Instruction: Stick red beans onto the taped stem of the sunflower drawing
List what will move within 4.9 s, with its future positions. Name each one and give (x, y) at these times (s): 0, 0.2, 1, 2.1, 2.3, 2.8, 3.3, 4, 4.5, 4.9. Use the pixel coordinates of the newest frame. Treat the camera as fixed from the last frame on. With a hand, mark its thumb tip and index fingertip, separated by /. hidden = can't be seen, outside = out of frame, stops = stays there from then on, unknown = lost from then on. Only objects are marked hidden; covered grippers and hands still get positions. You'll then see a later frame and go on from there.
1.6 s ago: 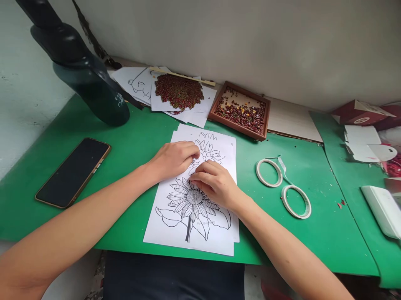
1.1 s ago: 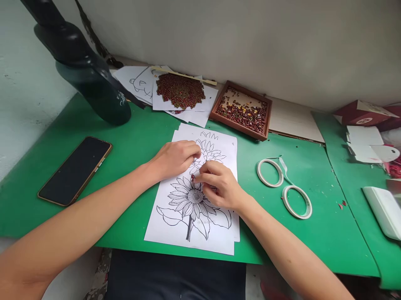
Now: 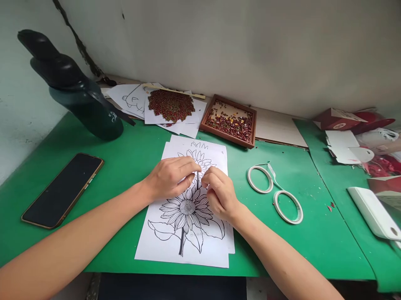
small red bean: hidden hidden hidden hidden (224, 122) (185, 188) stops
left hand: (192, 173)/(200, 173) (191, 172)/(199, 172) (187, 169)/(197, 168) (183, 164)/(193, 161) (183, 163)/(192, 160) (184, 162)/(192, 160) (184, 164)/(191, 164) stops
right hand: (212, 187)/(205, 190) (211, 183)/(207, 188) (223, 120)/(220, 118) (222, 113)/(225, 114) (223, 124)/(225, 126) (190, 188)/(187, 189) (188, 188)/(186, 190) (188, 192)/(187, 193) (188, 193)/(185, 196) (187, 193)/(184, 196)

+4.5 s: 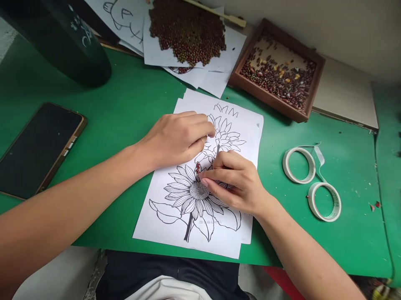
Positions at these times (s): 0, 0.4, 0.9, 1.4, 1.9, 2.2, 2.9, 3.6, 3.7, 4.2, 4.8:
left hand: (202, 135)/(211, 138) (202, 136)/(211, 138) (202, 135)/(211, 137) (202, 136)/(211, 138) (203, 136)/(211, 139) (202, 135)/(211, 138) (240, 201)/(225, 166) (241, 187)/(210, 191) (245, 189)/(211, 193) (241, 175)/(215, 173) (228, 157)/(212, 164)
right hand: (205, 177)/(200, 179) (205, 177)/(199, 179) (205, 176)/(199, 175) (207, 173)/(199, 170) (210, 171)/(199, 165) (211, 172)/(199, 165) (226, 166)/(243, 158) (228, 182)/(239, 187) (231, 187)/(244, 191) (249, 146)/(245, 146) (276, 74)/(270, 71)

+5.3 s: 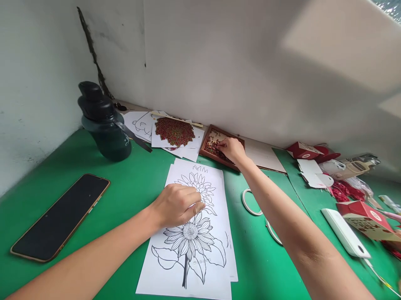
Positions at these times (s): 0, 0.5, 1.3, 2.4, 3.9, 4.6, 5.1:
small red bean: hidden (221, 145) (188, 213) (186, 214) (187, 215) (187, 214) hidden
left hand: (203, 203)/(194, 207) (201, 200)/(192, 206) (194, 184)/(186, 195) stops
right hand: (218, 147)/(217, 146) (222, 145)/(221, 147) (193, 214)/(189, 214) (191, 216)/(187, 216) (194, 216)/(188, 217) (194, 213)/(187, 212) (194, 212)/(186, 210)

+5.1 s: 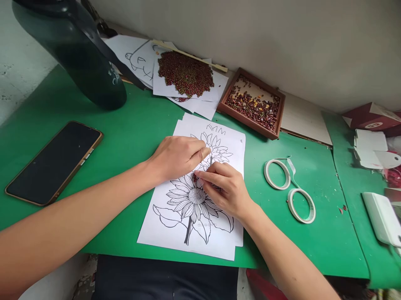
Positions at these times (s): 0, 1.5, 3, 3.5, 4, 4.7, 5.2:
small red bean: hidden hidden hidden (254, 163) (205, 186) (197, 182) (197, 185)
left hand: (208, 149)/(197, 159) (209, 151)/(209, 156) (209, 151)/(207, 157) (209, 152)/(209, 156) (209, 152)/(209, 156) (208, 152)/(206, 158) (208, 153)/(205, 159)
right hand: (204, 178)/(194, 175) (251, 167)/(239, 164) (262, 111)/(258, 112) (254, 164)/(249, 169) (209, 183)/(204, 186) (202, 180)/(196, 183) (204, 184)/(197, 186)

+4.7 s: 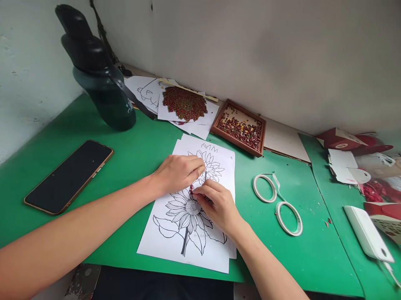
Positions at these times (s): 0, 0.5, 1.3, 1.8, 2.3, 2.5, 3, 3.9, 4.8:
right hand: (198, 192)/(192, 195) (199, 196)/(193, 197) (199, 196)/(192, 198) (198, 195)/(189, 193) (198, 194)/(189, 190) (200, 193)/(190, 188) (219, 180)/(211, 173) (236, 120)/(232, 119) (212, 180)/(206, 182)

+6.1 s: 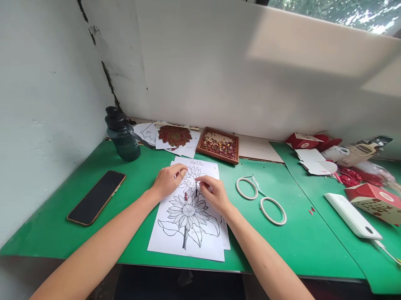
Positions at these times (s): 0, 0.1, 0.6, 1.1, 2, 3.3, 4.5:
small red bean: (196, 180) (197, 181) (195, 187) (197, 185) (195, 189) (194, 189) (185, 198)
left hand: (185, 171)/(188, 172) (185, 172)/(189, 173) (190, 180)/(193, 180) (190, 193)/(194, 187) (189, 196)/(196, 185) (191, 197)/(196, 187) (189, 189)/(194, 188)
right hand: (203, 185)/(195, 183) (203, 185)/(196, 182) (198, 188)/(194, 190) (200, 185)/(195, 186) (197, 188)/(194, 191) (198, 190)/(194, 192) (190, 203)/(181, 199)

